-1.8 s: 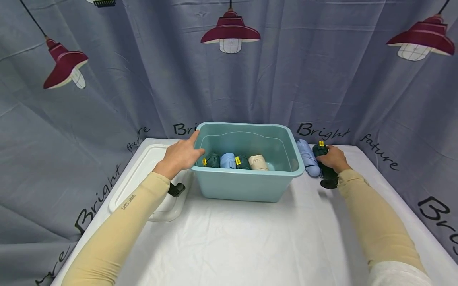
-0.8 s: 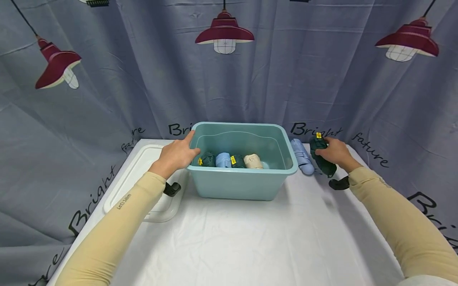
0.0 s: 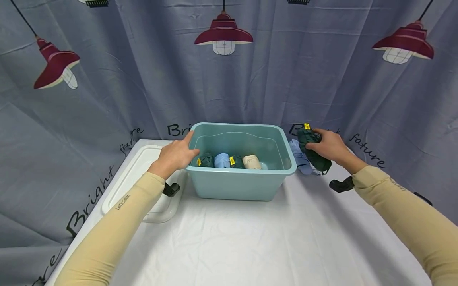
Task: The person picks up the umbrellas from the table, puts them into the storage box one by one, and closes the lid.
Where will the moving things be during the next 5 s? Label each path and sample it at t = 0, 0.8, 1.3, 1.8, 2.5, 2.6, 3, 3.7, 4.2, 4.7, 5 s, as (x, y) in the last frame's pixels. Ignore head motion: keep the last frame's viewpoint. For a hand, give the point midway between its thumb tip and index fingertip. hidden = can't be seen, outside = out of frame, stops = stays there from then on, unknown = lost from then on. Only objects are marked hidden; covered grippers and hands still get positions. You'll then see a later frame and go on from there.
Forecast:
dark green folded umbrella: (313, 149) (301, 144) (289, 143) (277, 145) (271, 152) (270, 152) (269, 155) (266, 162) stops
right hand: (315, 137) (300, 129) (286, 130) (273, 134) (267, 149) (268, 151) (267, 151) (266, 157) (269, 165) (268, 166) (265, 162)

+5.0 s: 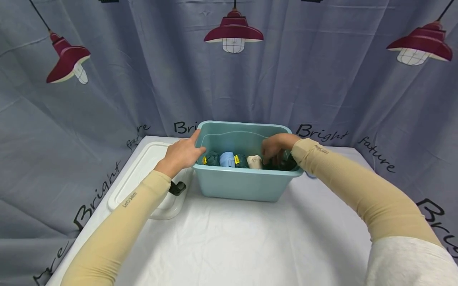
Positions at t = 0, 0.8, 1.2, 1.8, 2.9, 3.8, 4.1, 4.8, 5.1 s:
light blue folded umbrella: (311, 175) (311, 175) (311, 175) (311, 175) (311, 175) (311, 175) (311, 175) (311, 175) (316, 157)
right hand: (272, 163) (267, 149) (274, 146) (282, 141) (309, 125) (313, 135) (313, 139) (311, 148) (309, 150)

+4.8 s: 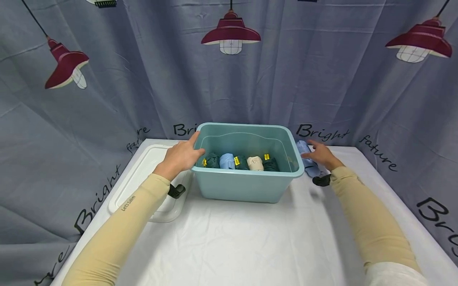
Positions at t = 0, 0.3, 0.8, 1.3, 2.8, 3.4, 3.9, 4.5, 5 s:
light blue folded umbrella: (308, 159) (308, 159) (308, 159) (308, 159) (307, 149) (307, 139) (303, 134) (292, 134) (280, 139)
right hand: (311, 148) (309, 150) (309, 152) (309, 151) (314, 139) (313, 130) (307, 123) (294, 125) (281, 129)

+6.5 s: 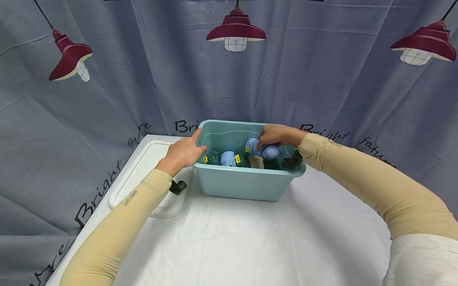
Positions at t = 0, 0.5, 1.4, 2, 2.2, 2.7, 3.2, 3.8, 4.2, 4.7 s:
light blue folded umbrella: (262, 149) (258, 154) (253, 158) stops
right hand: (263, 150) (259, 155) (259, 157) (264, 148) (267, 147) (275, 142) (290, 145) (298, 147) stops

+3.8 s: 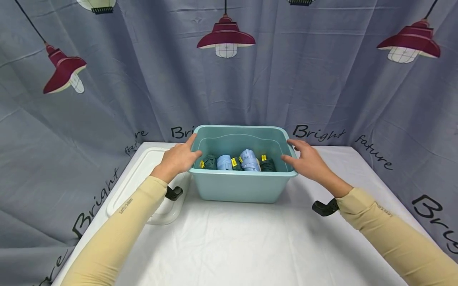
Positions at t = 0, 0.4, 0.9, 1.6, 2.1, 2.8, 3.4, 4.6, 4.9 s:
white lid with gray handle: (150, 184) (150, 184) (150, 184) (150, 184) (150, 184) (159, 179) (158, 176) (160, 136) (170, 133)
left hand: (204, 141) (204, 141) (196, 140) (173, 159) (163, 171) (164, 176) (164, 172) (166, 128) (176, 125)

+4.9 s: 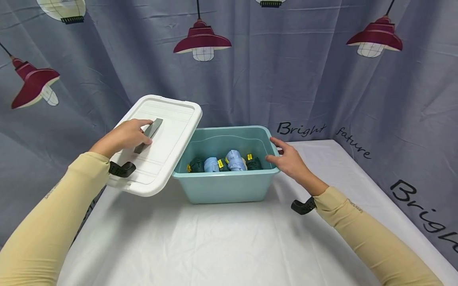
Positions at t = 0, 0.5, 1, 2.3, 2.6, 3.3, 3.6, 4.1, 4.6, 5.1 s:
white lid with gray handle: (149, 138) (172, 139) (190, 141) (216, 145) (215, 145) (213, 145) stops
left hand: (158, 130) (181, 132) (198, 135) (224, 140) (225, 140) (220, 139) (207, 148) (200, 154) (192, 148) (191, 146)
right hand: (275, 147) (275, 147) (275, 147) (277, 146) (276, 143) (258, 144) (258, 145) (260, 148) (259, 155) (258, 161)

